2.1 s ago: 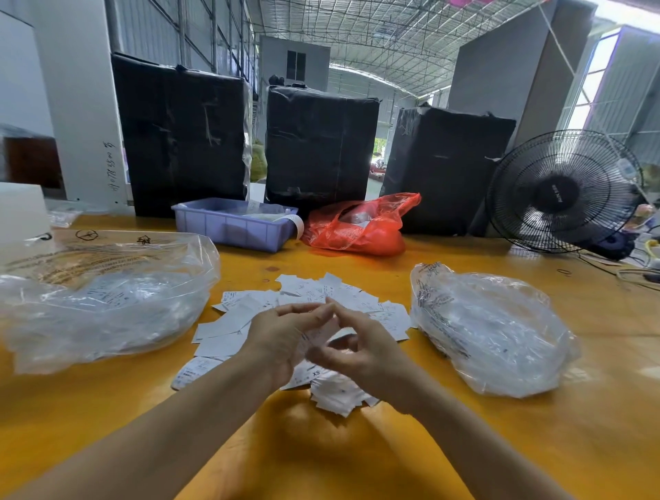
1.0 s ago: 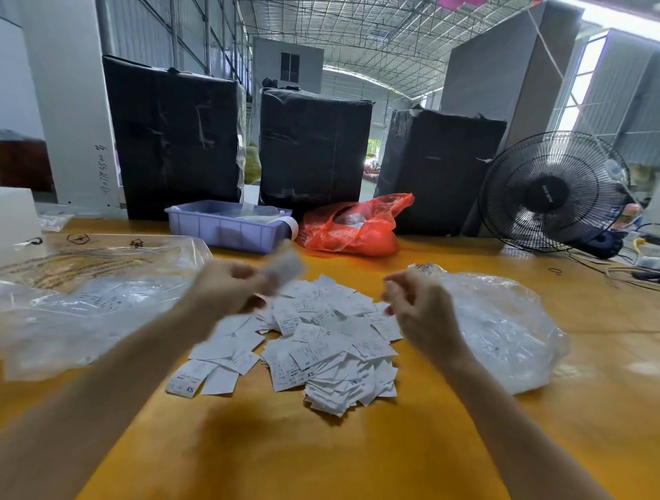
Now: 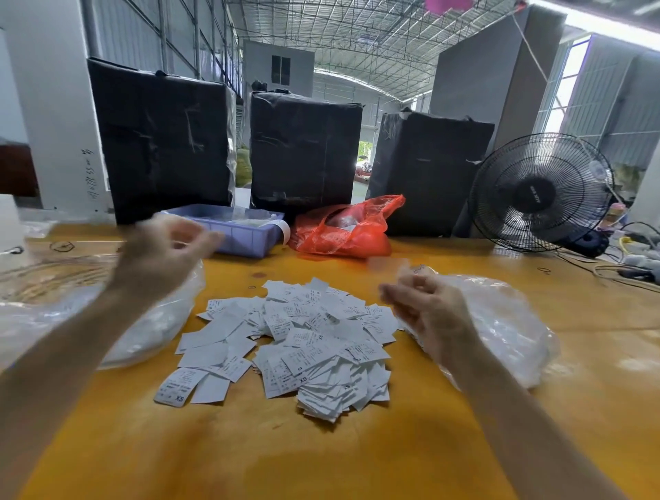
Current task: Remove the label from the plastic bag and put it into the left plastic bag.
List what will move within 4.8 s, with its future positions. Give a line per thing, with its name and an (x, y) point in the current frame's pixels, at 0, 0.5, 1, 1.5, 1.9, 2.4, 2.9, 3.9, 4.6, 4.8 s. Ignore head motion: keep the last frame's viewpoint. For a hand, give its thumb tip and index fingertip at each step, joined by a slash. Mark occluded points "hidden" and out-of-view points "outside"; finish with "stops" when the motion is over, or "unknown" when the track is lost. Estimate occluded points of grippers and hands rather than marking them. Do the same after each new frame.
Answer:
small clear plastic pouch: (389, 273) (320, 316) (317, 318) (325, 314) (297, 313) (294, 319) (306, 328) (308, 331) (310, 339) (301, 350)
white printed label: hidden hidden hidden hidden hidden (320, 333) (347, 307) (324, 341) (312, 340) (300, 352)
left hand: (217, 231)/(201, 231) (317, 321)/(312, 326) (309, 300)/(306, 314) (318, 297)/(327, 326) (281, 296)/(282, 297) (293, 308)/(291, 316) (309, 322)/(299, 312) (311, 317)/(310, 317) (312, 316)/(313, 326) (309, 311)/(312, 320)
right hand: (385, 290)/(392, 279) (326, 320)/(327, 326) (316, 335)/(323, 335) (328, 320)/(332, 317) (317, 335)/(320, 327) (324, 339)/(326, 339) (345, 301)/(346, 302) (320, 335)/(323, 338) (329, 318)/(325, 306) (311, 320)/(305, 330)

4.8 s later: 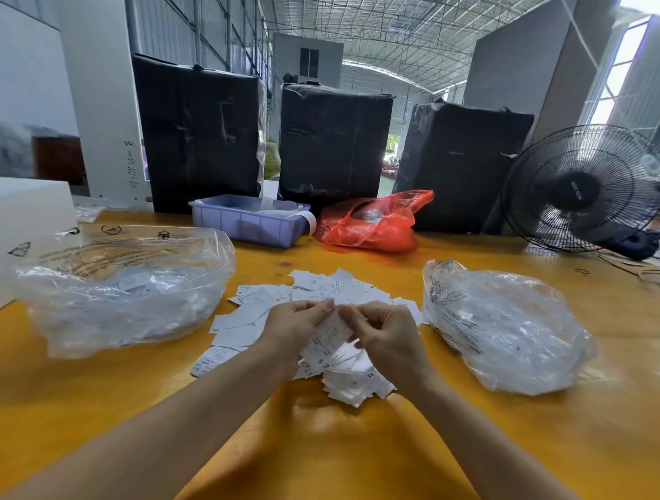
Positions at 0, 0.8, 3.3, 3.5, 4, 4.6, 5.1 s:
small clear plastic pouch: (327, 336) (341, 330) hidden hidden hidden hidden hidden
white printed label: (326, 338) (340, 332) hidden hidden hidden hidden hidden
small clear plastic pouch: hidden hidden (412, 294) (361, 328) (352, 322) (344, 310) (338, 312)
left hand: (336, 299)/(338, 309) (349, 328)/(345, 330) (266, 229)/(255, 230) (357, 272)/(360, 316) (354, 327)/(341, 333) (344, 302)/(342, 305) (336, 303)/(332, 298)
right hand: (338, 307)/(332, 317) (356, 309)/(354, 308) (406, 278)/(393, 282) (352, 306)/(341, 312) (353, 293)/(344, 310) (350, 311)/(346, 320) (340, 317)/(342, 318)

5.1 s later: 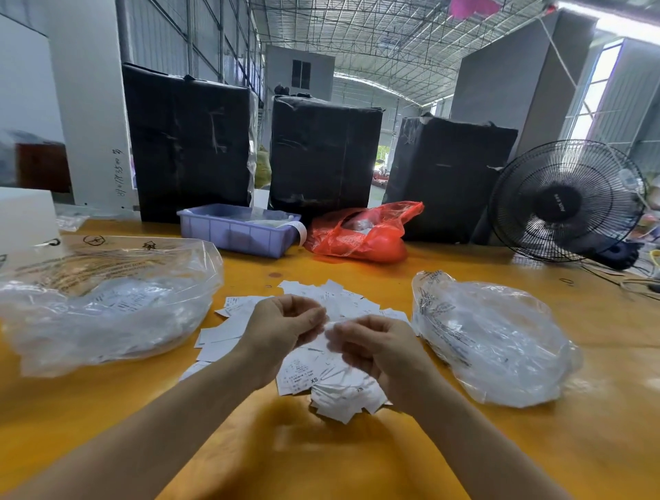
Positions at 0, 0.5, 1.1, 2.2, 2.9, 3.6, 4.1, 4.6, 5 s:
small clear plastic pouch: (327, 326) (330, 334) (298, 326) (337, 341) (341, 341) (344, 343) (341, 342) (345, 343) (337, 341)
white printed label: hidden hidden (320, 348) (379, 307) (359, 314) (357, 317) (363, 316) (361, 314) (354, 325)
left hand: (325, 316)/(321, 311) (327, 339)/(323, 333) (304, 323)/(298, 317) (334, 337)/(329, 340) (340, 341)/(336, 343) (339, 342)/(339, 343) (337, 337)/(337, 339) (341, 339)/(342, 344) (335, 335)/(335, 339)
right hand: (329, 331)/(331, 332) (335, 323)/(330, 325) (321, 347)/(328, 344) (367, 304)/(372, 304) (346, 313)/(351, 308) (343, 316)/(348, 312) (348, 314)/(351, 312) (348, 315)/(350, 311) (338, 325)/(341, 320)

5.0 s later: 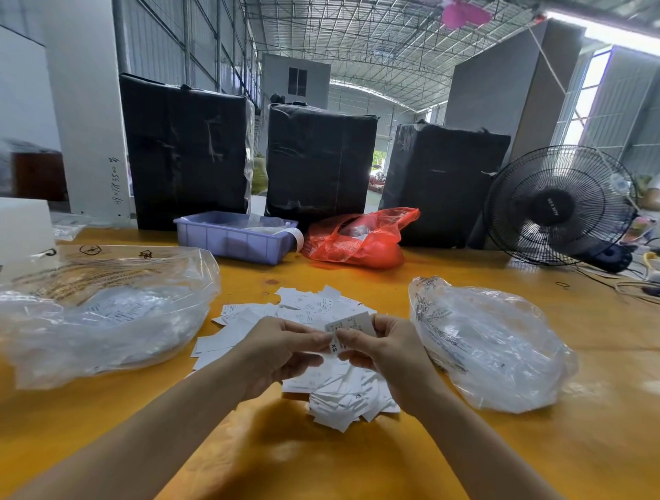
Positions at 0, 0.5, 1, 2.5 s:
white printed label: (351, 332) (360, 320) (357, 320) (346, 339)
right hand: (335, 332)/(338, 327) (346, 320)/(351, 315) (343, 320)/(347, 316) (330, 348)/(335, 343)

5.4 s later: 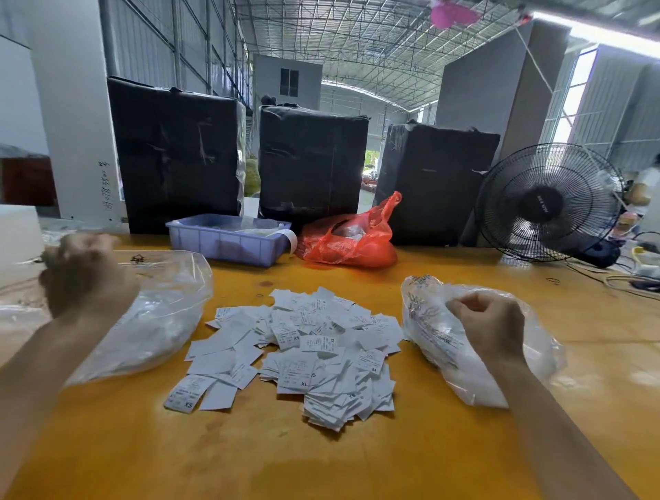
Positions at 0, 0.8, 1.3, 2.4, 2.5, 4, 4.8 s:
small clear plastic pouch: hidden (324, 332) (322, 336) (289, 325) (291, 326) (319, 341) (314, 336)
white printed label: (297, 373) (297, 373) (297, 373) (298, 374) (304, 370) (337, 319) (332, 328)
left hand: (124, 266)/(111, 251) (324, 326)/(319, 330) (317, 325)/(315, 327) (286, 305)/(287, 316) (288, 307)/(290, 317) (318, 329)/(319, 338) (314, 324)/(316, 337)
right hand: (449, 302)/(452, 306) (327, 333)/(328, 336) (332, 339)/(327, 339) (281, 385)/(306, 345) (288, 380)/(306, 343) (339, 318)/(344, 314) (336, 329)/(343, 329)

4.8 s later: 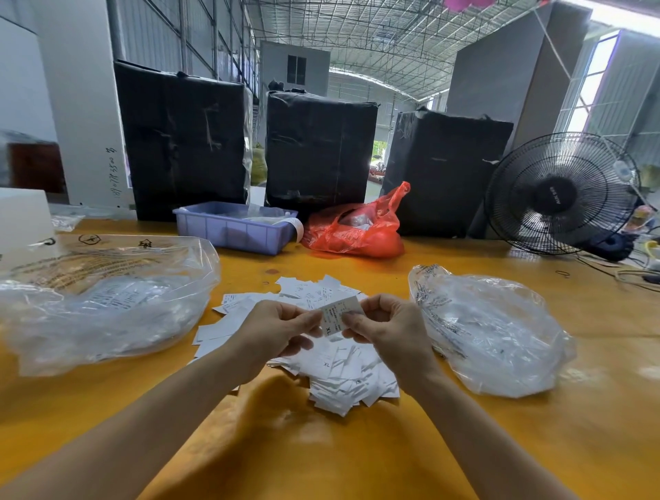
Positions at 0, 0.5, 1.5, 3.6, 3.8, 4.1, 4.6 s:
small clear plastic pouch: (321, 323) (318, 323) (310, 333) hidden hidden hidden hidden
white printed label: (339, 314) (336, 325) (309, 335) hidden hidden hidden hidden
small clear plastic pouch: hidden hidden hidden hidden (421, 285) (341, 315) (334, 313)
left hand: (321, 311)/(323, 324) (318, 300)/(321, 318) (321, 292)/(325, 305) (132, 254)/(115, 234) (237, 253)/(232, 236) (350, 297)/(350, 318) (332, 299)/(328, 310)
right hand: (343, 316)/(350, 316) (339, 329)/(348, 327) (314, 329)/(322, 312) (498, 312)/(487, 300) (420, 284)/(430, 273) (341, 316)/(345, 309) (341, 317)/(335, 319)

